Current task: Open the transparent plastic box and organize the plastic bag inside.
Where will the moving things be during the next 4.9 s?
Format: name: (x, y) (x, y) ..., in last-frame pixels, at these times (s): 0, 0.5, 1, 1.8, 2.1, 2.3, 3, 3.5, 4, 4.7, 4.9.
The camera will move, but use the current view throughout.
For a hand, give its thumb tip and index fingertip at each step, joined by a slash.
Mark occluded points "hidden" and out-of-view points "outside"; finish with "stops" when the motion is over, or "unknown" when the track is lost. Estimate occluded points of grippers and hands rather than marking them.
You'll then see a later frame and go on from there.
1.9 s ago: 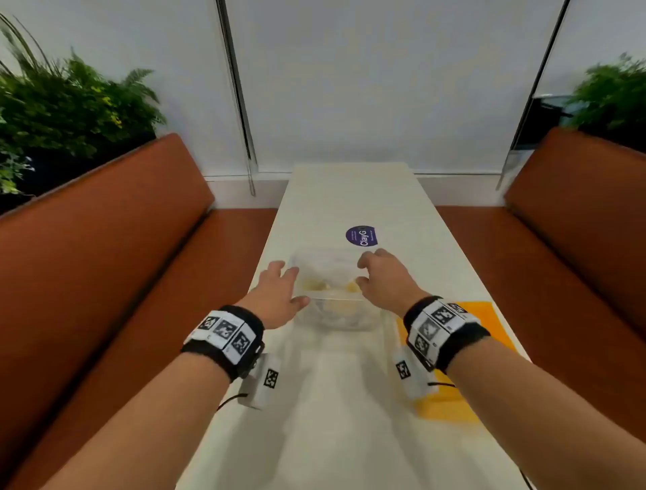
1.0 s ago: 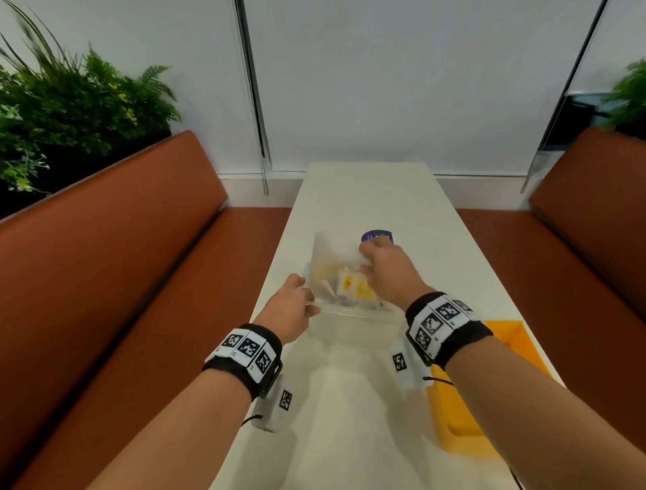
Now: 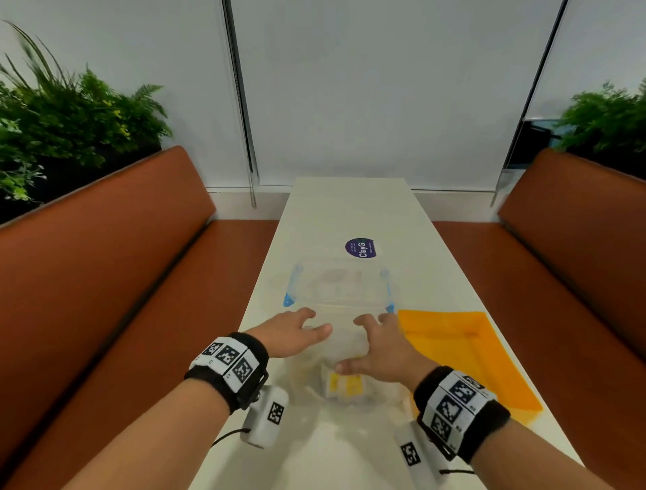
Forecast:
translucent plastic bag: (341, 366) (339, 359) (340, 356) (355, 345) (350, 341) (346, 334) (350, 343) (349, 341) (346, 337) (341, 340) (341, 342)
left hand: (331, 329)/(315, 313) (309, 336)/(304, 287) (305, 330)/(313, 316) (306, 297)/(301, 297) (289, 263)/(291, 266) (290, 240)/(290, 242) (282, 255)/(285, 250) (271, 247)/(277, 252) (266, 239)/(272, 237) (296, 278)/(295, 248) (287, 292)/(295, 254)
right hand: (332, 370)/(354, 318) (358, 317)/(391, 275) (374, 287)/(370, 259) (397, 261)/(390, 256) (400, 266)/(399, 259) (414, 254)/(412, 255) (292, 263)/(300, 249) (301, 241)/(305, 238) (439, 262)/(433, 258) (387, 266)/(416, 282) (403, 283)/(385, 280)

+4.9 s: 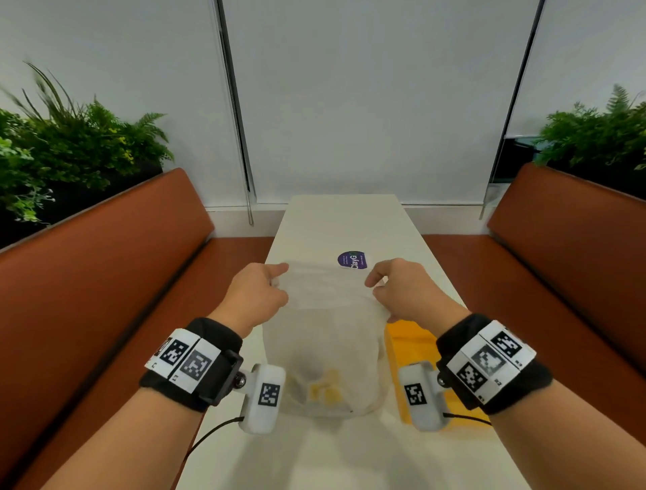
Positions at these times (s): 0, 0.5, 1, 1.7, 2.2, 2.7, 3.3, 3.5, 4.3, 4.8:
translucent plastic bag: (327, 341) (331, 350) (328, 358) (334, 358) (329, 363) (327, 363) (330, 364) (330, 359) stops
left hand: (277, 297)/(285, 263) (279, 315)/(286, 290) (304, 309)/(309, 320) (297, 325)/(310, 315) (303, 334)/(315, 335) (305, 315)/(302, 336) (292, 337)/(294, 345) (287, 344)/(296, 340) (290, 330)/(300, 339) (299, 332)/(304, 343)
right hand: (382, 286)/(366, 284) (367, 288)/(358, 286) (370, 307)/(357, 305) (349, 354)/(347, 340) (356, 337)/(340, 322) (378, 313)/(343, 318) (347, 344)/(361, 336) (361, 339)/(355, 344) (341, 349)/(367, 316) (363, 327)/(359, 324)

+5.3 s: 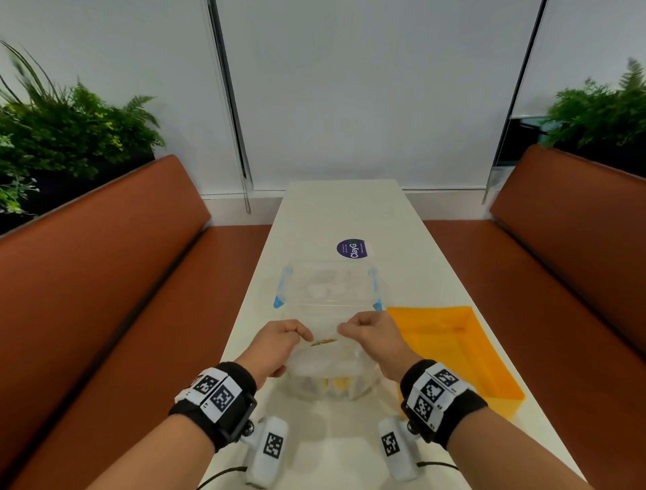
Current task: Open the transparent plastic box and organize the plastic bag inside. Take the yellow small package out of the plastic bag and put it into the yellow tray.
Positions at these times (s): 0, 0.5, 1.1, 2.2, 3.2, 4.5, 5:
translucent plastic bag: (329, 362) (332, 362) (320, 370) (328, 359) (342, 356) stops
bunch of small yellow packets: hidden hidden hidden (324, 327) (332, 310) (336, 305) (334, 301)
small yellow and white packet: hidden hidden hidden hidden hidden (367, 309) (370, 327)
left hand: (290, 340)/(312, 344) (309, 352)/(300, 317) (298, 361)/(291, 324) (303, 353)/(295, 322) (350, 303)/(357, 299) (349, 299)/(350, 295) (354, 299)/(352, 290)
right hand: (338, 328)/(348, 337) (354, 352)/(347, 314) (319, 362)/(309, 354) (332, 335)/(317, 319) (338, 327)/(341, 287) (367, 301)/(363, 290) (377, 325)/(354, 280)

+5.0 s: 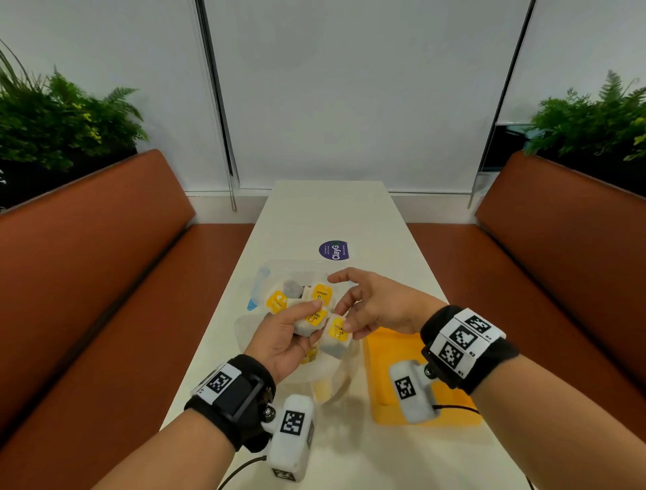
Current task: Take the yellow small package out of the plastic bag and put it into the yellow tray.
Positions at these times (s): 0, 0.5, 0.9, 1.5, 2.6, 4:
bunch of small yellow packets: (303, 306) (294, 300) (282, 306) (283, 310) (277, 306) (276, 308)
small yellow and white packet: (338, 332) (354, 333) (383, 319) (373, 330) hidden hidden
small yellow and white packet: hidden hidden hidden hidden (291, 323) (377, 335)
left hand: (323, 304)/(322, 294) (312, 294)/(308, 285) (298, 304)/(296, 293) (301, 310)/(296, 296) (294, 294)/(308, 296) (284, 293)/(289, 295)
right hand: (344, 331)/(325, 284) (358, 329)/(336, 294) (387, 302)/(382, 303) (377, 306)/(377, 309) (299, 319)/(297, 310) (380, 319)/(378, 313)

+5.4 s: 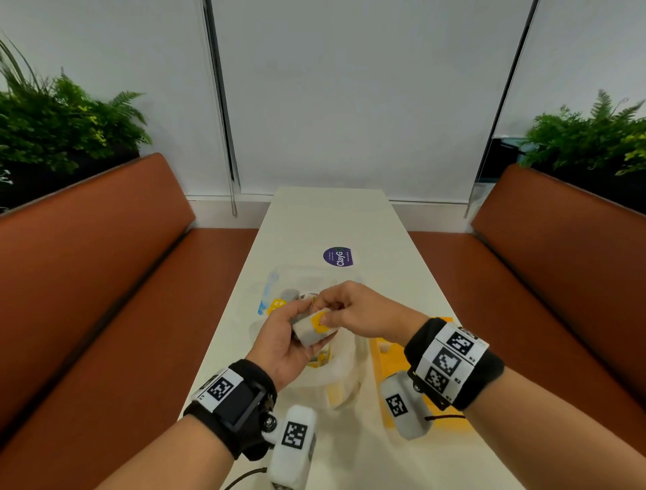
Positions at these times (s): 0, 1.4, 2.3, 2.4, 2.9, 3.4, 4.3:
bunch of small yellow packets: (293, 309) (311, 319) (314, 327) (311, 328) (310, 326) (308, 324) (315, 328)
small yellow and white packet: (314, 326) (386, 346) stops
small yellow and white packet: hidden hidden (330, 307) (327, 310) (364, 309) (390, 349) (388, 354)
left hand: (312, 303)/(323, 301) (320, 311)/(313, 308) (321, 301)/(328, 303) (315, 298)/(325, 303) (306, 302)/(308, 307) (305, 301)/(309, 304) (314, 302)/(318, 306)
right hand: (322, 320)/(312, 321) (389, 331)/(386, 331) (324, 318)/(320, 297) (324, 310)/(324, 300) (361, 295)/(358, 296) (393, 333)/(389, 332) (340, 299)/(342, 295)

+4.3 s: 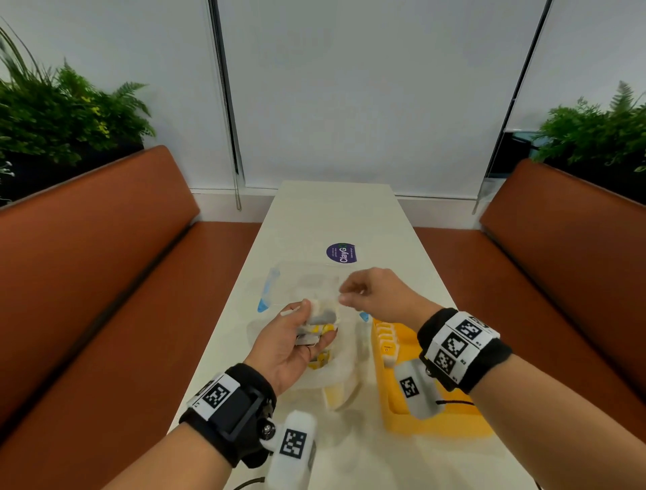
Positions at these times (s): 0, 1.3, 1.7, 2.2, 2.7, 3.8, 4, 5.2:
small yellow and white packet: hidden (350, 319) (405, 351) (391, 362) (388, 363) (388, 363) (388, 363) hidden
small yellow and white packet: hidden hidden hidden hidden hidden (320, 306) (334, 307) (395, 370)
left hand: (313, 302)/(317, 307) (328, 316)/(324, 316) (322, 318)/(325, 315) (312, 324)/(320, 316) (303, 307)/(323, 306) (307, 290)/(321, 308) (316, 295)/(329, 306) (316, 325)/(326, 311)
right hand: (340, 300)/(343, 295) (352, 312)/(353, 308) (406, 334)/(398, 335) (391, 341)/(390, 342) (326, 308)/(329, 297) (329, 299)/(322, 300) (338, 300)/(328, 289) (400, 358)/(396, 357)

